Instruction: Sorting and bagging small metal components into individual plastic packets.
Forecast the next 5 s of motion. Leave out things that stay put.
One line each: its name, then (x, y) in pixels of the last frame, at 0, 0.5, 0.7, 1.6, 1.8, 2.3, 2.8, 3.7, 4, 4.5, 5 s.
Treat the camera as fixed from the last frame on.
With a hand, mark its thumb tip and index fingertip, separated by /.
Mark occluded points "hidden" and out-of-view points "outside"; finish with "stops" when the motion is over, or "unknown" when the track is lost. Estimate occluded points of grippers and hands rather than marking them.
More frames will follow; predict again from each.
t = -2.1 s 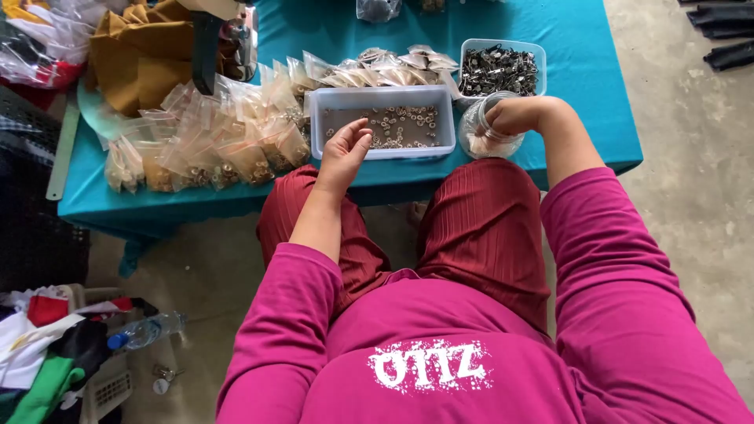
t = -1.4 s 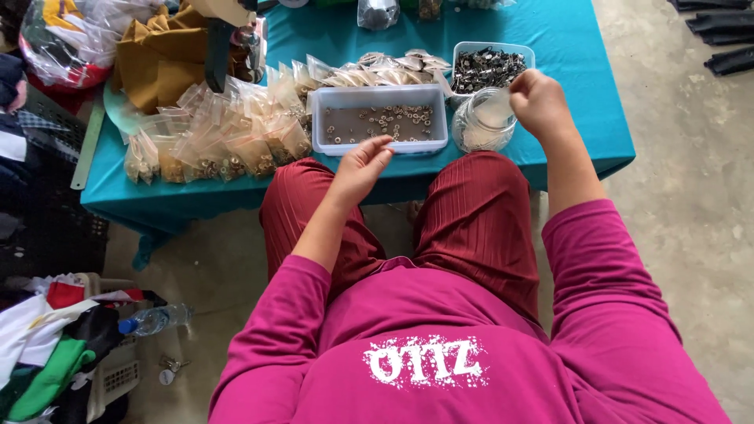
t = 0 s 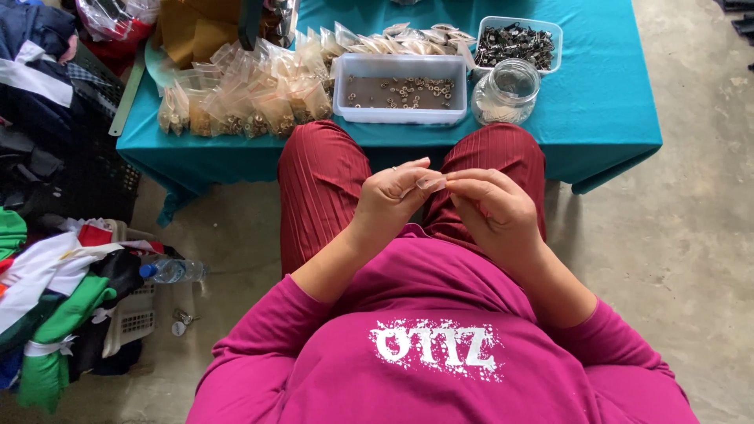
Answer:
small clear zip bag: (434, 184) (436, 206) (430, 208) (439, 216) (441, 216) (434, 232) (423, 188) (393, 61) (348, 48) (331, 35) (345, 36)
left hand: (440, 184)/(447, 183) (434, 206)/(443, 206) (434, 207)/(443, 206) (442, 221)/(460, 214) (434, 217)/(458, 207) (440, 250)/(459, 219) (428, 210)/(447, 192) (404, 56)/(412, 32) (352, 38)/(343, 26) (338, 31)/(325, 21) (353, 36)/(339, 23)
right hand: (450, 192)/(445, 183) (439, 211)/(435, 204) (444, 213)/(442, 201) (445, 225)/(439, 218) (447, 220)/(440, 216) (434, 257)/(420, 244) (417, 209)/(428, 212) (451, 31)/(445, 33) (433, 94)/(437, 88) (371, 95)/(356, 87) (382, 111)/(402, 116)

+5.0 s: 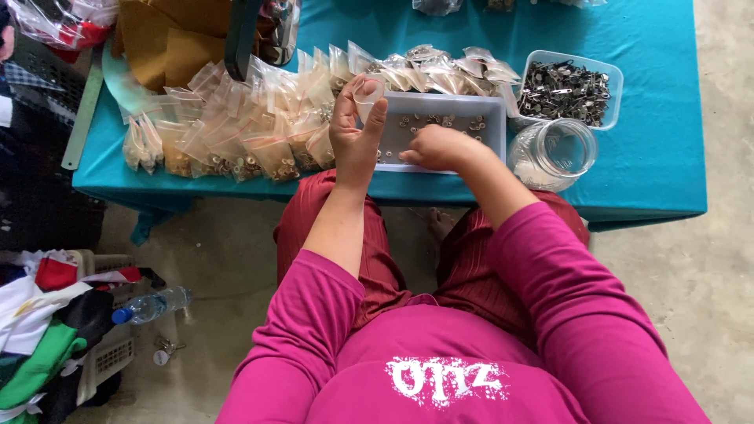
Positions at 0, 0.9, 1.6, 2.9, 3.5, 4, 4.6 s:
small clear zip bag: (370, 98) (384, 106) (405, 120) (423, 140) stops
left hand: (382, 102)/(363, 77) (399, 109)/(380, 85) (425, 129)/(405, 97) (431, 153)/(424, 125) stops
right hand: (401, 158)/(422, 161) (420, 165)/(450, 154) (448, 159)/(442, 151) (443, 133)/(442, 119) (442, 137)/(436, 118) (442, 140)/(434, 122) (442, 141)/(433, 123)

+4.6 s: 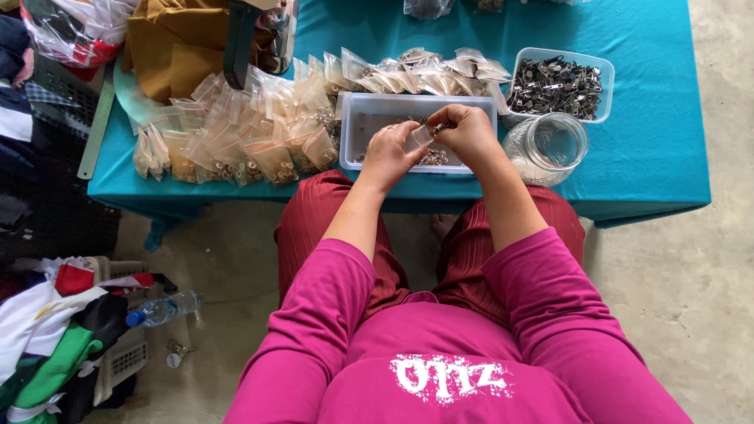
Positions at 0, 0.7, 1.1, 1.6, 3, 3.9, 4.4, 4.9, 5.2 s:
small clear zip bag: (418, 138) (418, 138) (417, 137) (417, 138) (415, 139) (414, 140) (404, 122) stops
left hand: (428, 148)/(419, 126) (427, 148)/(419, 125) (426, 148)/(419, 126) (426, 149)/(418, 126) (426, 148)/(418, 127) (424, 151)/(418, 128) (418, 128)/(405, 106) (413, 119)/(396, 99) (415, 123)/(399, 102)
right hand: (437, 138)/(427, 121) (431, 136)/(424, 118) (436, 130)/(427, 116) (433, 131)/(427, 116) (433, 136)/(422, 126) (430, 133)/(418, 112) (420, 133)/(415, 131) (424, 147)/(434, 142) (426, 164)/(437, 153)

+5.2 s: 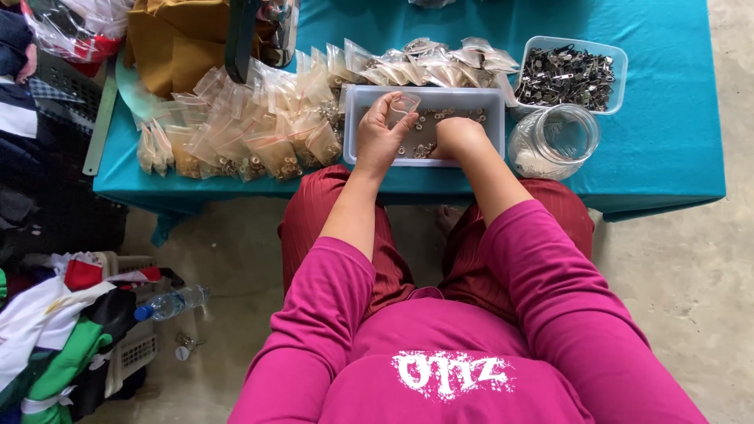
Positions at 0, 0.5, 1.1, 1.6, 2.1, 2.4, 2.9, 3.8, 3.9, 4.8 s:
small clear zip bag: (403, 110) (405, 111) (411, 120) (420, 130) (421, 129) (420, 129) (421, 128) (420, 130) (420, 130) (418, 136)
left hand: (419, 115)/(401, 93) (420, 120)/(404, 97) (423, 131)/(411, 107) (426, 142)/(420, 116) (429, 140)/(421, 116) (429, 139)/(422, 116) (430, 139)/(421, 116) (430, 139)/(422, 116) (428, 141)/(421, 117) (407, 110)/(421, 88)
right hand: (430, 157)/(441, 146) (447, 144)/(438, 133) (451, 131)/(443, 106) (446, 123)/(439, 105) (438, 128)/(429, 110) (438, 128)/(427, 110) (436, 126)/(427, 114) (442, 122)/(426, 110) (445, 118)/(424, 104) (423, 119)/(418, 118)

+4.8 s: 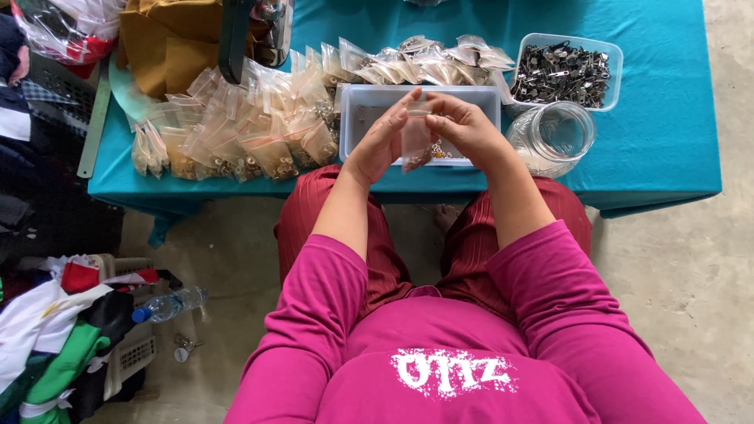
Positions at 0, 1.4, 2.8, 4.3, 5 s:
small clear zip bag: (416, 137) (451, 16) hidden hidden hidden
small clear zip bag: hidden hidden hidden (429, 323) (443, 348)
left hand: (406, 110)/(418, 88) (397, 101)/(398, 88) (419, 286)/(432, 264) (415, 297)/(439, 275) (444, 338)/(449, 332)
right hand: (421, 119)/(416, 118) (462, 16)/(462, 16) (549, 165)/(541, 156) (442, 382)/(433, 380) (469, 378)/(463, 370)

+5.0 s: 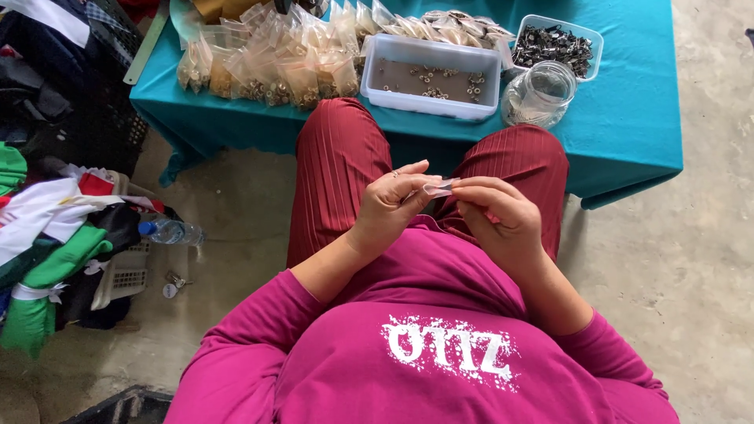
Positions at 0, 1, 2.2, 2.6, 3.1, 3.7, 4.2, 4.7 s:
small clear zip bag: (437, 188) (443, 209) outside outside (404, 4) (416, 22) stops
left hand: (438, 190)/(442, 186) (447, 229)/(466, 208) outside outside outside (423, 5)/outside (426, 10)/outside (426, 11)/(420, 3)
right hand: (456, 203)/(453, 191) (445, 220)/(431, 223) (423, 59)/(418, 85) (415, 51)/(412, 75) (436, 73)/(418, 70) (433, 97)/(440, 75) (440, 101)/(436, 92) (447, 81)/(448, 72)

